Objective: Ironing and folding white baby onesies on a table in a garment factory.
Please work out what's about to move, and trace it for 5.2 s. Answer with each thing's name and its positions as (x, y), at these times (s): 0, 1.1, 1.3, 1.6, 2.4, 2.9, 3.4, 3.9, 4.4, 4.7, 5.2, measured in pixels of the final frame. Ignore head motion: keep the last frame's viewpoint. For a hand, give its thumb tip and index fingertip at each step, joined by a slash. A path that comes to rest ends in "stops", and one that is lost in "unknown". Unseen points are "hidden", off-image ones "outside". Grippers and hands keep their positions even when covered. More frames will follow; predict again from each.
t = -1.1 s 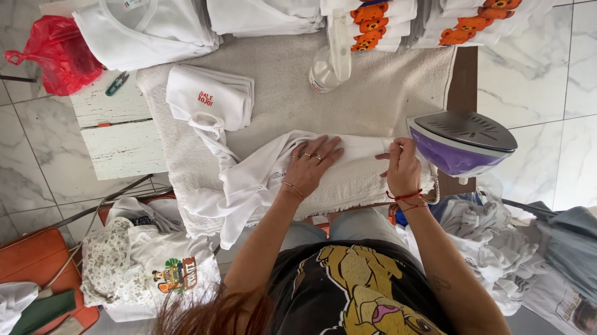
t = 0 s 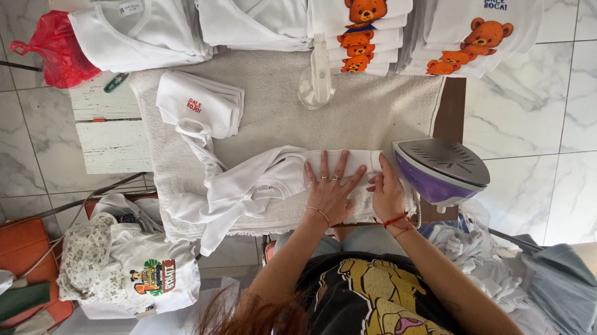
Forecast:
purple and white iron: (440, 172) (357, 186) (346, 187) (324, 169) (326, 168) (352, 176) (323, 184) (377, 212) (397, 155) (405, 152) (405, 152)
white long-sleeved baby onesie: (257, 184) (238, 182) (233, 182) (235, 178) (236, 178) (235, 180) (235, 180) (240, 178) (214, 204) (208, 211) (287, 145)
left hand: (349, 204)/(365, 167) (301, 155)/(289, 147) (300, 152)/(290, 145) (296, 150)/(288, 139) (296, 151)/(289, 141) (294, 151)/(289, 145) (296, 149)/(289, 141) (308, 167)/(303, 150) (283, 201)/(255, 202) (267, 242)/(249, 211) (126, 180)/(132, 165)
right hand: (382, 176)/(382, 156) (355, 183)/(372, 198) (342, 178)/(353, 197) (313, 164)/(334, 177) (315, 163)/(335, 174) (346, 170)/(365, 184) (311, 179)/(330, 189) (359, 214)/(382, 217) (390, 162)/(420, 148) (287, 216)/(285, 192) (447, 98)/(452, 74)

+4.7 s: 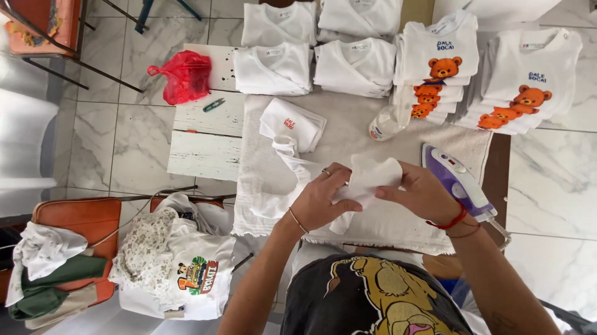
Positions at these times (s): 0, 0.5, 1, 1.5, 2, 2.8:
white long-sleeved baby onesie: (315, 181) (392, 135) (335, 192) (340, 191) (341, 192) (333, 180)
left hand: (361, 209)/(349, 184) (254, 153)/(267, 141) (267, 222)/(269, 224) (257, 217)/(255, 219) (255, 216)/(257, 214) (343, 204)/(331, 199)
right hand: (376, 194)/(373, 178) (515, 112)/(519, 96) (406, 238)/(407, 226) (408, 238)/(413, 227) (417, 221)/(426, 205) (375, 218)/(366, 204)

